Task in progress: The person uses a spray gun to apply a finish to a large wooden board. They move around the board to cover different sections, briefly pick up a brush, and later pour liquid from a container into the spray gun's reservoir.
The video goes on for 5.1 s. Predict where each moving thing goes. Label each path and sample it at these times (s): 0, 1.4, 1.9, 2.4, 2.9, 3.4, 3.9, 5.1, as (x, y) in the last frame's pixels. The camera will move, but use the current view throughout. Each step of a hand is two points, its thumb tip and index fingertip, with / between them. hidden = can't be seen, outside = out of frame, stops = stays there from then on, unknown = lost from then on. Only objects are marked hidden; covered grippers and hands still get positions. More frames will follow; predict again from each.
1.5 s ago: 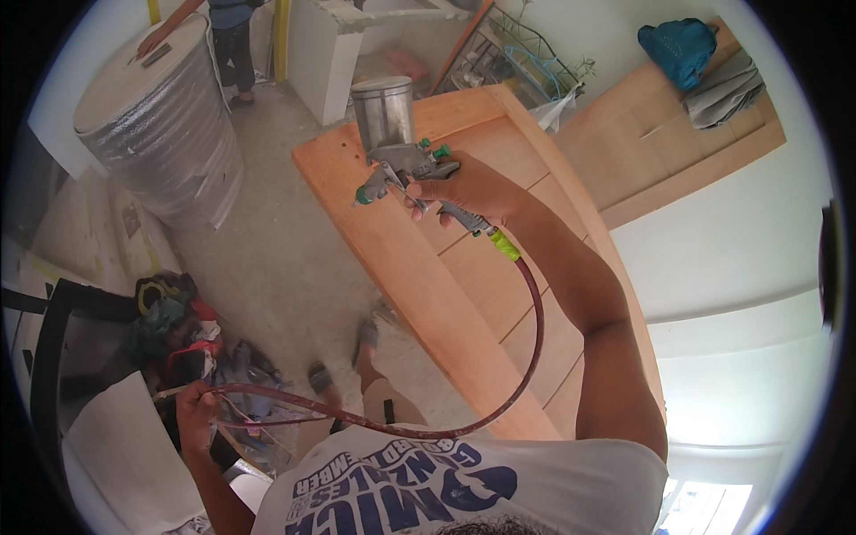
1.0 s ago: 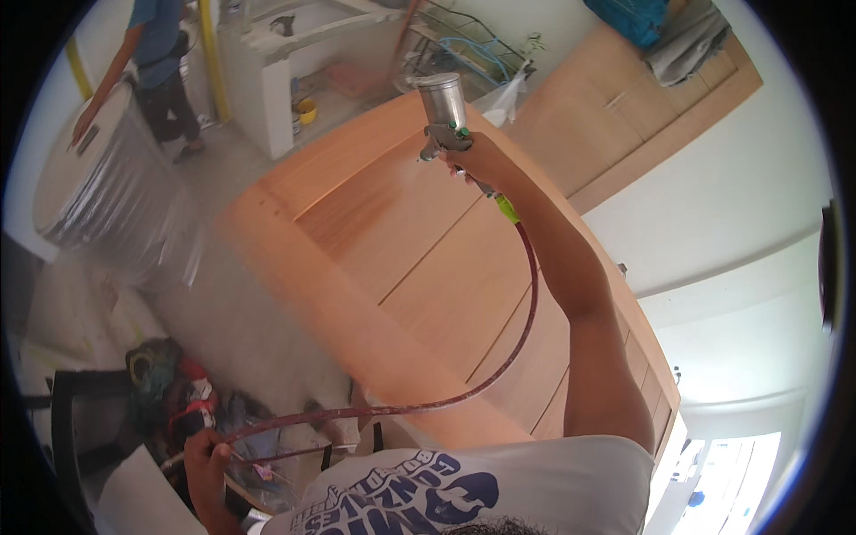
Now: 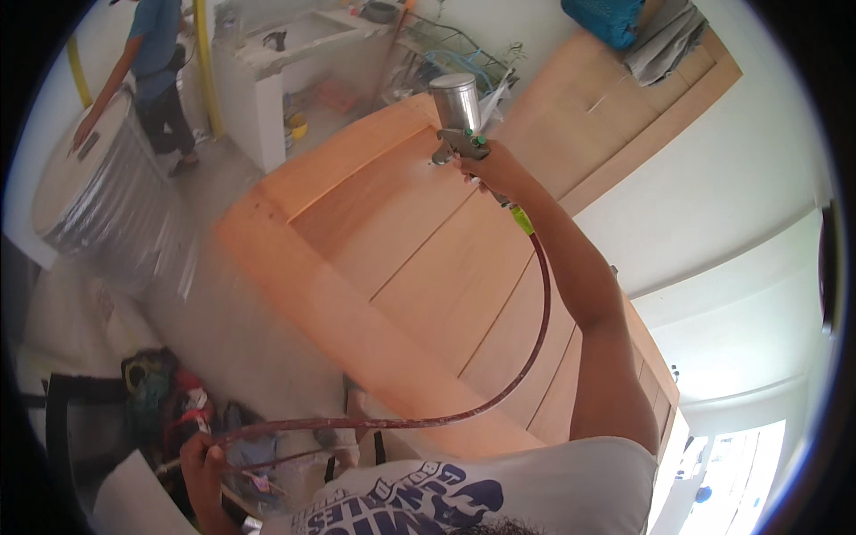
spray gun with metal cup: (461, 140) (505, 121) (510, 140) (428, 212) (409, 279) (508, 161) (537, 139) (451, 273)
red air hose: (448, 420) (478, 341) (490, 369) (470, 488) (466, 507) (499, 389) (487, 337) (490, 512)
round metal cup lid: (452, 82) (504, 83) (511, 96) (420, 146) (382, 209) (507, 111) (530, 103) (425, 203)
left hand: (214, 448)/(217, 455) (307, 444)/(298, 439) (260, 434)/(260, 437) (198, 498)/(206, 495) (200, 506)/(206, 500) (273, 457)/(270, 456) (324, 418)/(321, 421) outside/(261, 528)
right hand: (457, 162)/(461, 158) (496, 138)/(502, 135) (504, 155)/(507, 154) (431, 239)/(432, 234) (418, 308)/(421, 305) (502, 179)/(502, 174) (525, 159)/(532, 150) (454, 303)/(456, 292)

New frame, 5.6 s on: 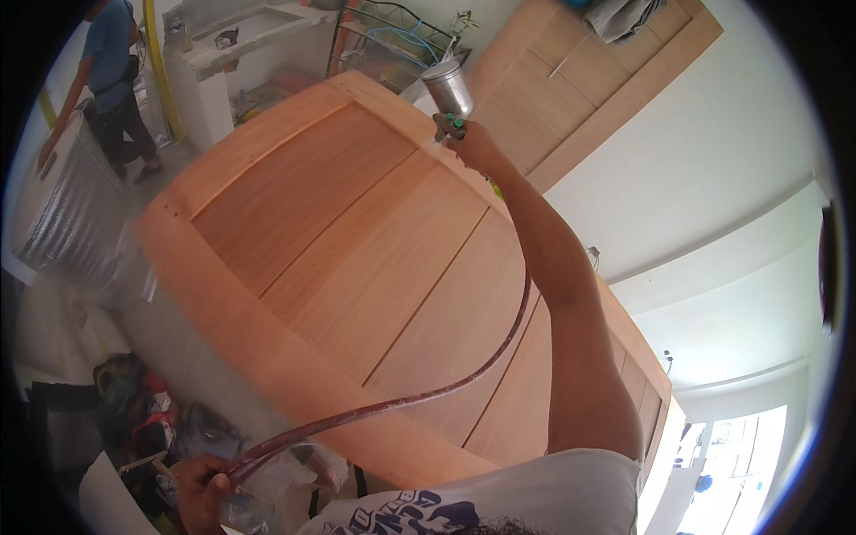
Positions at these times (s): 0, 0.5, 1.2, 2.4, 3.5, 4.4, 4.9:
spray gun with metal cup: (451, 120) (477, 127) (289, 353) (521, 125) (353, 432) (534, 142) (502, 229)
red air hose: (421, 397) (433, 400) outside (466, 395) outside (487, 417) (514, 516)
round metal cup lid: (440, 70) (469, 80) (218, 270) (511, 86) (274, 373) (524, 104) (485, 160)
left hand: (220, 480)/(227, 473) (218, 471)/(227, 468) outside (296, 505)/(299, 495) outside (326, 529)/(317, 513) outside
right hand: (444, 143)/(452, 136) (472, 148)/(477, 144) (305, 389)/(311, 370) (507, 148)/(516, 141) (371, 464)/(373, 439) (524, 161)/(531, 150) (497, 258)/(498, 248)

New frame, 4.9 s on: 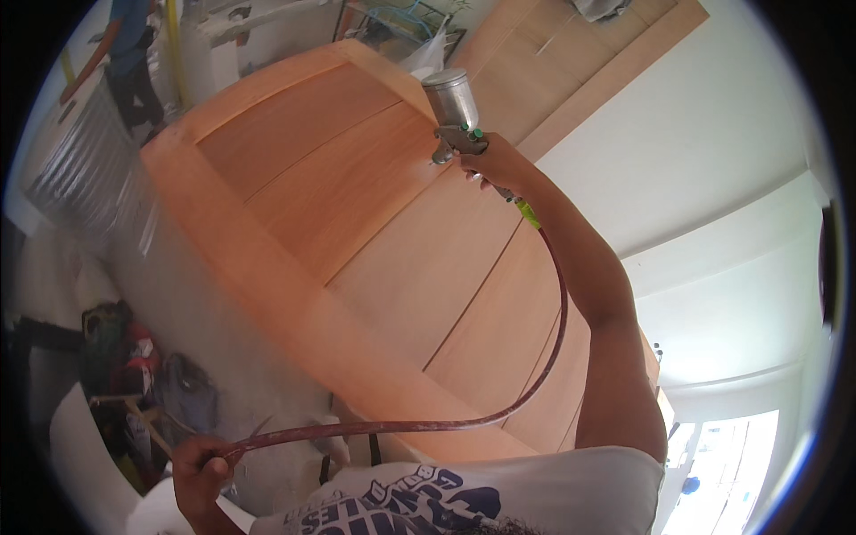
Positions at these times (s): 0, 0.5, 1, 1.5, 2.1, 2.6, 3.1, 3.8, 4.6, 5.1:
spray gun with metal cup: (460, 136) (316, 306) (505, 269) (634, 507) outside outside (672, 531) (697, 445) (653, 379) (648, 358)
red air hose: (468, 424) outside (468, 493) outside outside outside outside (669, 478) (636, 444) (650, 403)
round metal cup lid: (444, 78) (242, 215) (519, 134) (703, 476) outside outside (695, 523) (716, 432) (663, 365) (660, 343)
left hand: (218, 466)/(227, 452) outside/(232, 531) (268, 508)/(262, 498) (292, 471)/(288, 464) (357, 471)/(343, 458) (446, 532)/(437, 527) outside (638, 461)/(640, 452) (651, 390)/(650, 382) (648, 369)/(647, 359)
right hand: (455, 159)/(458, 156) (333, 351)/(338, 322) (494, 314)/(490, 290) (609, 524)/(618, 506) outside outside outside/(665, 531) (693, 452)/(693, 445) (686, 380)/(685, 371) (668, 352)/(665, 337)

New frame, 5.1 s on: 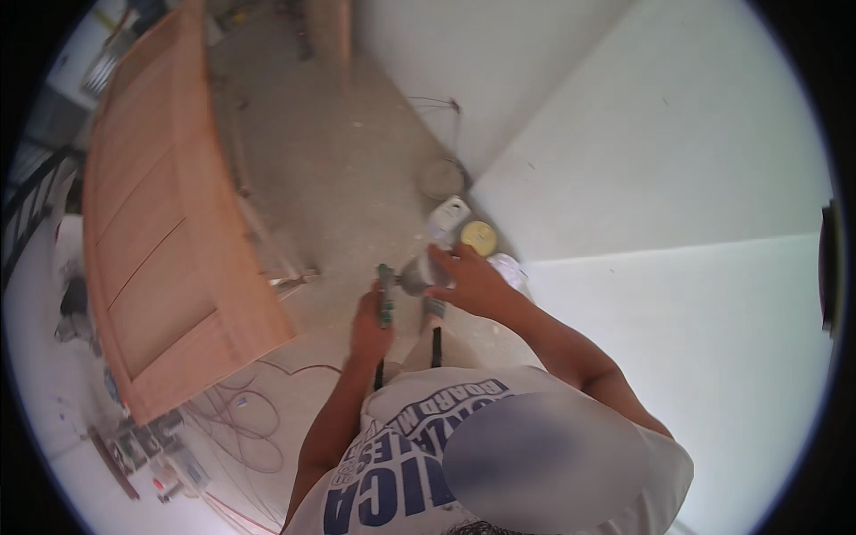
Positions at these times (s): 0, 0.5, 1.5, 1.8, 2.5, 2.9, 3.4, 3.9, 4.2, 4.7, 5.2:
spray gun with metal cup: (395, 288) (414, 289) (411, 260) (414, 255) (432, 260) (425, 257) (434, 258) (435, 253) (438, 255) (442, 260) (438, 263)
red air hose: (308, 368) (320, 339) (353, 298) (335, 305) hidden hidden (323, 321) hidden hidden hidden hidden
round metal cup lid: (436, 266) (454, 235) (403, 248) (404, 247) (426, 252) (424, 246) (431, 250) (427, 245) (429, 246) stops
white cloth cover: (507, 272) (502, 274) (494, 278) (492, 244) (469, 241) stops
rectangular metal can with cut-open top: (486, 289) (486, 289) (486, 289) (486, 289) (504, 275) (503, 280) (503, 286) (496, 271) (499, 275) (492, 280) (483, 279)
left hand: (386, 314)/(377, 282) (393, 313)/(399, 282) (410, 272)/(407, 257) (407, 269)/(406, 254) (422, 274)/(426, 260) (422, 268)/(425, 256) (431, 271)/(426, 256) (425, 268)/(427, 253) stops
right hand: (432, 294)/(433, 246) (457, 242)/(447, 232) (503, 284)/(511, 285) (493, 255)/(499, 253) (514, 291)/(527, 277) (499, 297)/(522, 279) (492, 301)/(516, 297) (488, 287)/(516, 283) (492, 294)/(524, 285) (491, 301)/(518, 286) (489, 300)/(510, 284)

